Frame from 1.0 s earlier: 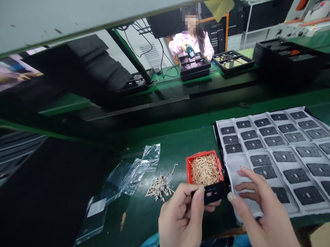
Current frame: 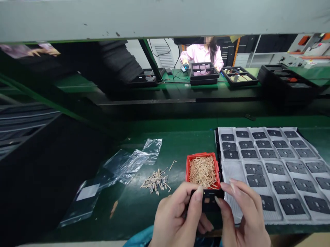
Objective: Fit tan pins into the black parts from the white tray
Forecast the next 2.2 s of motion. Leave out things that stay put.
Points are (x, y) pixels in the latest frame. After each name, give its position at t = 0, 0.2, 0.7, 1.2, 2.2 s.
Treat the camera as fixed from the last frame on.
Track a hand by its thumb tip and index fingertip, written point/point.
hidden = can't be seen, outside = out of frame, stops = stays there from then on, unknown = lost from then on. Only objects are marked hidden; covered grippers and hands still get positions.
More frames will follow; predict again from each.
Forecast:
black plastic plate: (209, 197) (208, 200) (203, 206) (201, 205) (201, 242)
tan bent pin: hidden hidden (227, 189) (216, 193) hidden
left hand: (205, 186)/(206, 200) (204, 191)/(208, 203) (198, 195)/(202, 207) (192, 196)/(197, 205) (194, 244)/outside
right hand: (226, 199)/(224, 189) (226, 204)/(232, 193) (226, 204)/(234, 190) (224, 192)/(227, 180) (227, 241)/outside

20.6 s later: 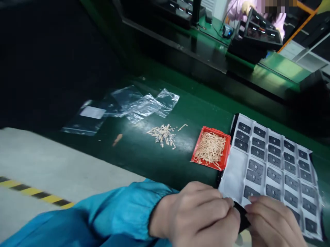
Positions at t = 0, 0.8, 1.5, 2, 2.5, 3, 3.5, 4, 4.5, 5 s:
black plastic plate: (239, 215) (220, 148) (218, 137) (242, 98) hidden hidden hidden hidden hidden hidden
tan bent pin: hidden hidden hidden hidden (198, 165) (191, 190) (199, 170) (213, 153) hidden hidden
left hand: (234, 212)/(238, 224) (213, 148)/(218, 148) (207, 129)/(211, 121) (178, 124)/(180, 126) (213, 194)/(199, 170) (202, 228)/(193, 192) (185, 163)/(205, 143) (207, 142)/(212, 146) (219, 149)/(234, 145) (218, 142)/(220, 131)
right hand: (250, 216)/(243, 223) (230, 148)/(228, 145) (233, 130)/(235, 138) (251, 86)/(253, 88) (206, 189)/(193, 195) (206, 207)/(189, 212) (211, 181)/(203, 189) unknown

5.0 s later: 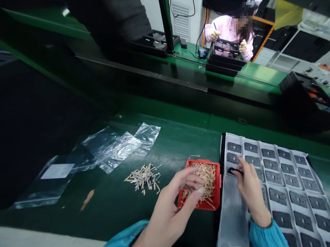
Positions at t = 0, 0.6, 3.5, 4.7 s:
black plastic plate: (235, 171) (215, 201) (199, 211) outside
left hand: (198, 189)/(200, 172) (219, 201)/(216, 202) (192, 204)/(195, 232) outside
right hand: (237, 169)/(236, 158) (235, 209)/(238, 209) (217, 214)/(209, 210) outside

